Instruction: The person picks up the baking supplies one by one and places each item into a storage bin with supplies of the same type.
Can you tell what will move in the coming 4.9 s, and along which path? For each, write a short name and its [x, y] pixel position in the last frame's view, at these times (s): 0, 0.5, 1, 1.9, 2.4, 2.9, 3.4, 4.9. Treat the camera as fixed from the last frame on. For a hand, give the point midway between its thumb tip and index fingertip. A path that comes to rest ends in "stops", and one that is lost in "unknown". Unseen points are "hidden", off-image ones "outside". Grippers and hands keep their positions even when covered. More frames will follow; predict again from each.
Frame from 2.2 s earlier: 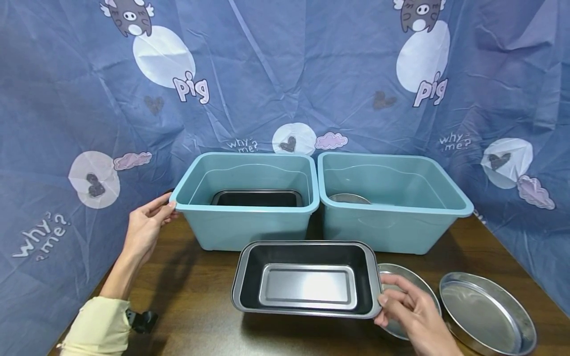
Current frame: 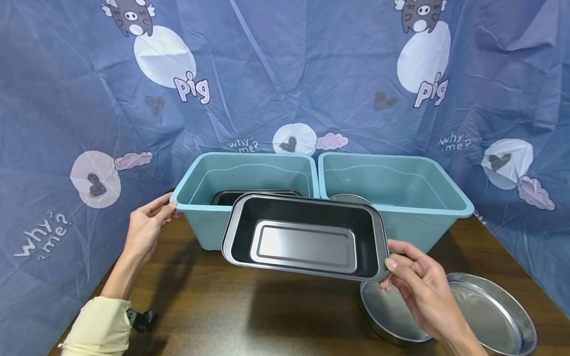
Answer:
dark rectangular loaf pan: [305, 237] [305, 228] [304, 221] [304, 209] [302, 202] [299, 196] [293, 189] [277, 178]
right hand: [376, 248] [374, 241] [372, 234] [366, 221] [362, 216] [358, 209] [352, 202] [330, 187]

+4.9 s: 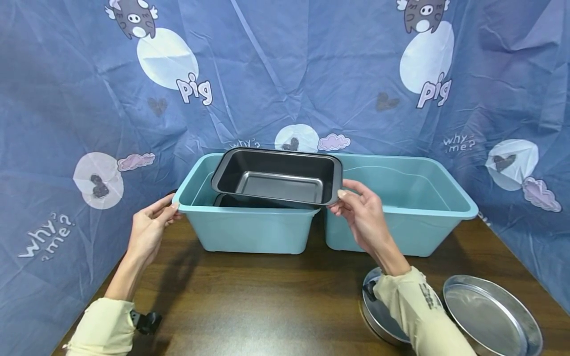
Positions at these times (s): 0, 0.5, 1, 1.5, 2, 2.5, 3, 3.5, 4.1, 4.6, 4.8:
dark rectangular loaf pan: [279, 178] [272, 179] [267, 182] [267, 191] [259, 201] stops
left hand: [181, 198] [181, 198] [181, 198] [181, 198] [182, 198] [182, 198] [182, 198] [183, 200] [201, 227] [236, 238] [251, 244]
right hand: [333, 187] [323, 185] [315, 183] [302, 183] [310, 184] [323, 191] [333, 198] [356, 203] [379, 209] [405, 213] [416, 214]

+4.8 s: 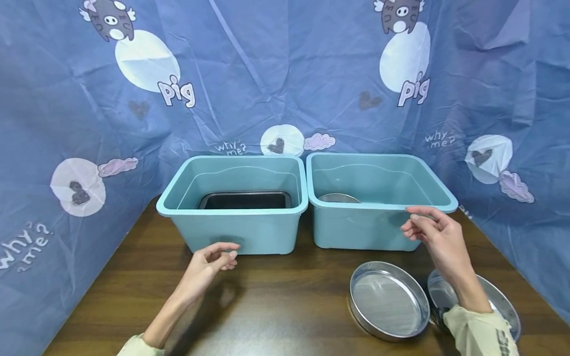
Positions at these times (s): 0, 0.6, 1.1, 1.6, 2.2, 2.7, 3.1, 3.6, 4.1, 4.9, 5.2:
left hand: [237, 246] [270, 262] [291, 267] [304, 273] [314, 277] [320, 275] [322, 274] [330, 274] [339, 278] [349, 280] [349, 280]
right hand: [398, 210] [425, 213] [441, 215] [447, 212] [448, 206] [448, 202] [447, 198] [443, 195] [437, 194] stops

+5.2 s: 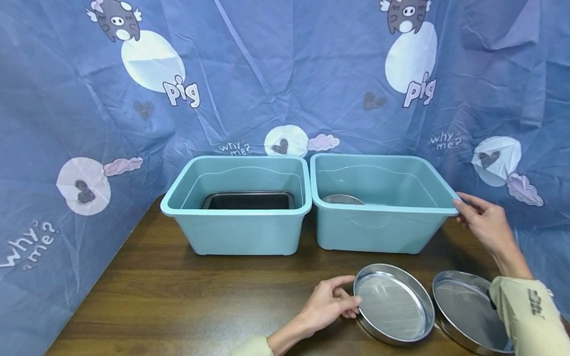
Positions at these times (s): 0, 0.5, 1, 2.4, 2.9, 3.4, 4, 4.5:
round metal sieve: [394, 304] [395, 304] [395, 304] [400, 298] [405, 295] [406, 293] [404, 288] [405, 281]
left hand: [353, 282] [356, 285] [355, 285] [358, 280] [361, 277] [361, 272] [360, 269] [359, 263]

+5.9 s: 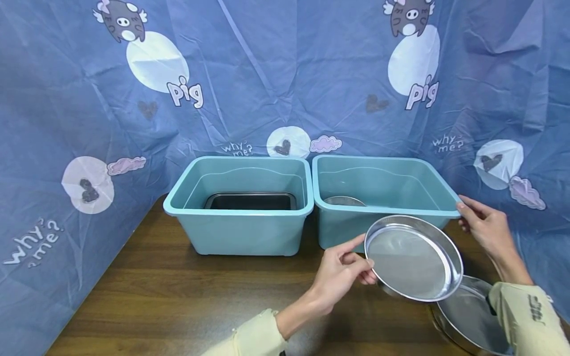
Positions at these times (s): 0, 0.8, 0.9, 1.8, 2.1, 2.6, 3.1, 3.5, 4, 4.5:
round metal sieve: [413, 258] [408, 239] [407, 237] [401, 217] [400, 211] [397, 204] [395, 200] [393, 198] [390, 193] [387, 187]
left hand: [365, 244] [358, 228] [358, 226] [355, 208] [354, 204] [353, 198] [352, 194] [351, 192] [350, 188] [348, 184]

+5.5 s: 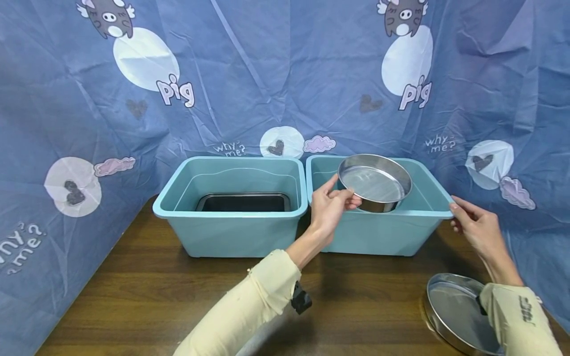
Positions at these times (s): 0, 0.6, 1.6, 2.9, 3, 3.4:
round metal sieve: [375, 182] [372, 182] [359, 190] [340, 200] stops
left hand: [341, 179] [339, 179] [340, 181] [366, 209] [368, 214] [376, 234]

